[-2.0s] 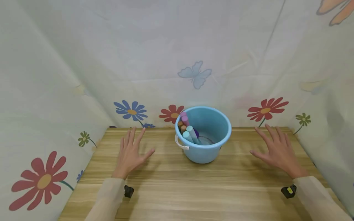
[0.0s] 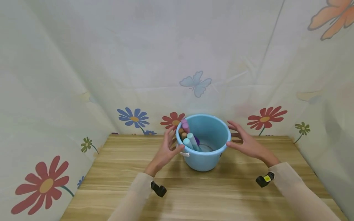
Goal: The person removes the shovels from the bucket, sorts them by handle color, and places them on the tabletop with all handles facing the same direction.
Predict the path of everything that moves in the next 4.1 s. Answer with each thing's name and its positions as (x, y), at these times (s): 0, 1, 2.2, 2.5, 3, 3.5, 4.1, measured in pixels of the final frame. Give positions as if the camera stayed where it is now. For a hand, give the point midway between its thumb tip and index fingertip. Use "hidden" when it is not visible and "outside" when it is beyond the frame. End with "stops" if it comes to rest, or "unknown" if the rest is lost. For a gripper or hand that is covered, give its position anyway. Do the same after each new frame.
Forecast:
light blue plastic bucket: (203, 142) (203, 143) (203, 143) (201, 142) (193, 142) (183, 142) (171, 143)
light blue shovel with pale blue handle: (195, 144) (195, 144) (194, 144) (192, 144) (185, 144) (175, 145) (163, 146)
left hand: (176, 134) (179, 136) (179, 136) (177, 136) (169, 137) (159, 138) (146, 140)
right hand: (222, 131) (221, 135) (220, 135) (218, 135) (210, 134) (199, 133) (187, 133)

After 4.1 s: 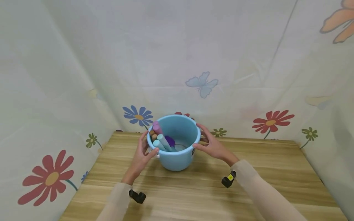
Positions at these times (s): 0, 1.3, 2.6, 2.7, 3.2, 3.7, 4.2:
light blue plastic bucket: (175, 142) (152, 142) stops
light blue shovel with pale blue handle: (166, 145) (144, 144) stops
left hand: (150, 138) (128, 139) stops
right hand: (191, 133) (168, 131) (168, 130) (168, 129) (169, 126) (166, 118) (160, 115)

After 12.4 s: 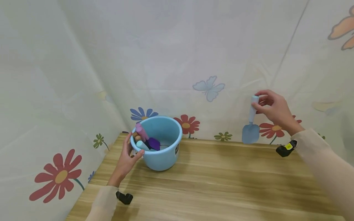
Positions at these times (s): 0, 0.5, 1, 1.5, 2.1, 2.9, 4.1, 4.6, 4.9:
light blue shovel with pale blue handle: (251, 122) (267, 135) (274, 144) (273, 156) (273, 163) (270, 165) (270, 168) (272, 168) (274, 168)
right hand: (248, 101) (262, 112) (267, 121) (265, 132) (262, 139) (257, 143) (255, 147) (258, 147) (259, 147)

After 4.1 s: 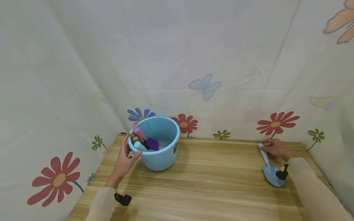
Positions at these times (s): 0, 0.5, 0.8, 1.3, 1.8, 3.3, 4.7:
right hand: (254, 145) (257, 145) (258, 145) (258, 144) (259, 143) (251, 141) (225, 126)

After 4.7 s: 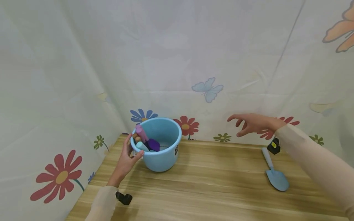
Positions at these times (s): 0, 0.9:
right hand: (227, 128) (210, 116)

